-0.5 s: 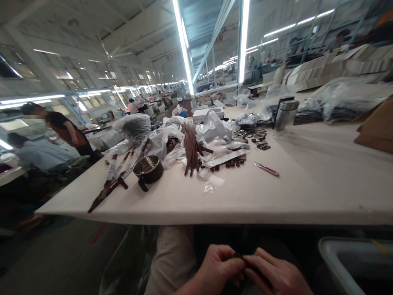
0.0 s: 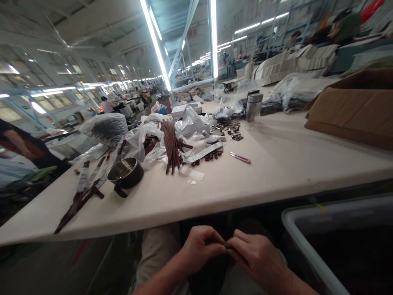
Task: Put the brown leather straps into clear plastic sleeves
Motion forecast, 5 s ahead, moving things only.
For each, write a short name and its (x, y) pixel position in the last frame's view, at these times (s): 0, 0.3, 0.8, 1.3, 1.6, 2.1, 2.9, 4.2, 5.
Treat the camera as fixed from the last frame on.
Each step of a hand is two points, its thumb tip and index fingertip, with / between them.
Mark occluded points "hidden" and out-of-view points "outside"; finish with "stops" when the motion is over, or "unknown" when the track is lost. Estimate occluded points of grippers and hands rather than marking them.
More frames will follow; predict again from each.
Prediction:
brown leather strap: (230, 248) (230, 235) (230, 233) (237, 226) (237, 231) (230, 243) (228, 239) (220, 237) (211, 231)
small brown leather loop: hidden hidden hidden (211, 191) (213, 225) (221, 237) (215, 233) (216, 235) (207, 228)
left hand: (227, 250)/(224, 249) (219, 212)/(220, 211) (208, 160)/(210, 158) (212, 189)/(211, 186) (214, 225)/(210, 218) (220, 236)/(220, 229) (215, 229)/(215, 225) (219, 240)/(220, 231) (206, 227)/(204, 222)
right hand: (229, 245)/(233, 254) (233, 235)/(236, 243) (232, 232)/(235, 238) (239, 228)/(237, 230) (237, 233)/(235, 233) (232, 246)/(231, 246) (228, 246)/(229, 240) (226, 247)/(233, 254) (228, 247)/(237, 253)

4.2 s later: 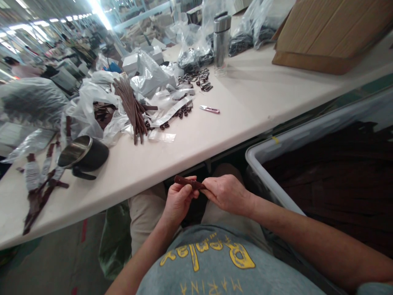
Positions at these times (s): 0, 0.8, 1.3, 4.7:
brown leather strap: (194, 184) (186, 182) (185, 185) (209, 184)
clear plastic sleeve: hidden (202, 184) (201, 189) (217, 184)
small brown leather loop: (190, 184) (181, 180) (180, 184) hidden
left hand: (192, 187)/(194, 180) (179, 181)/(179, 177) (181, 185)/(183, 179) (207, 185)/(207, 181)
right hand: (201, 190)/(207, 193) (202, 189)/(210, 191) (196, 194)/(202, 194) (225, 185)/(227, 187)

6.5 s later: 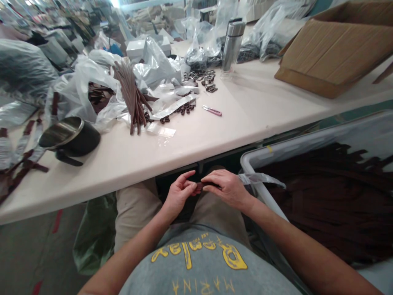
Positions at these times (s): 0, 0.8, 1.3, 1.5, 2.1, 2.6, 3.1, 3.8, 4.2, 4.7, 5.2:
brown leather strap: (205, 185) (206, 189) (205, 193) (205, 191) (215, 176) (219, 171) (217, 179) (215, 184) (208, 182) (204, 183) (201, 184)
clear plastic sleeve: (258, 179) (263, 187) (266, 186) (268, 189) (288, 187) (292, 193) (284, 195) (279, 194) (271, 191) (273, 197) (274, 198)
small brown leather loop: hidden hidden hidden hidden (169, 118) (174, 124) (203, 175) (210, 182) (196, 179) (196, 181) (193, 181)
left hand: (198, 184)/(195, 173) (200, 189)/(201, 182) (201, 194)/(204, 193) (202, 193)/(206, 193) (169, 121)/(172, 120) (174, 127)/(173, 124) (202, 172)/(201, 171) (211, 186)/(207, 178) (197, 179)/(195, 176) (201, 185)/(197, 178) (196, 182)/(193, 178)
right hand: (204, 185)/(202, 182) (206, 188)/(206, 192) (205, 191)/(208, 195) (208, 190)/(210, 195) (217, 176)/(217, 181) (221, 173)/(218, 176) (219, 180)/(215, 181) (215, 184)/(214, 187) (209, 186)/(209, 178) (208, 189)/(213, 192) (208, 192)/(211, 189)

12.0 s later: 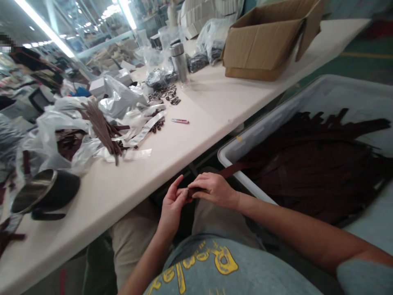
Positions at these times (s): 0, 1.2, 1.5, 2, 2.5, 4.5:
brown leather strap: (228, 171) (233, 179) (234, 179) (233, 179) (242, 178) (186, 184)
left hand: (187, 191)/(182, 177) (195, 195)/(197, 192) (225, 190)/(223, 191) (226, 195)/(220, 197) (192, 186)/(194, 184) (163, 188)/(157, 191)
right hand: (191, 196)/(188, 189) (195, 208)/(199, 208) (198, 212)/(199, 218) (199, 219)/(201, 224) (196, 193)/(198, 194) (193, 183)/(187, 186)

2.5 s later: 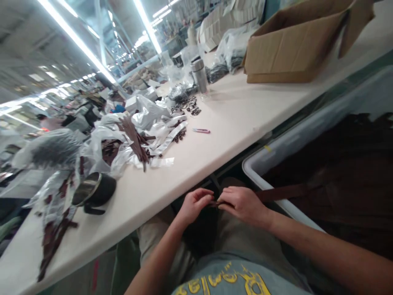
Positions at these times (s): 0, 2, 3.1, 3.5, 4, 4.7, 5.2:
brown leather strap: (273, 194) (208, 196) (255, 185) stops
small brown leather loop: hidden (183, 196) (196, 196) (196, 197) (195, 196) (205, 202) (201, 202)
left hand: (215, 198)/(216, 195) (186, 197)/(180, 200) (199, 198)/(197, 200) (197, 199)/(196, 202) (197, 199)/(194, 195) (207, 206)/(204, 199) (201, 204)/(200, 198)
right hand: (218, 206)/(221, 207) (216, 196)/(209, 198) (210, 196)/(211, 196) (210, 198)/(211, 199) (210, 198)/(212, 199) (208, 204)/(209, 202) (211, 203)/(209, 194)

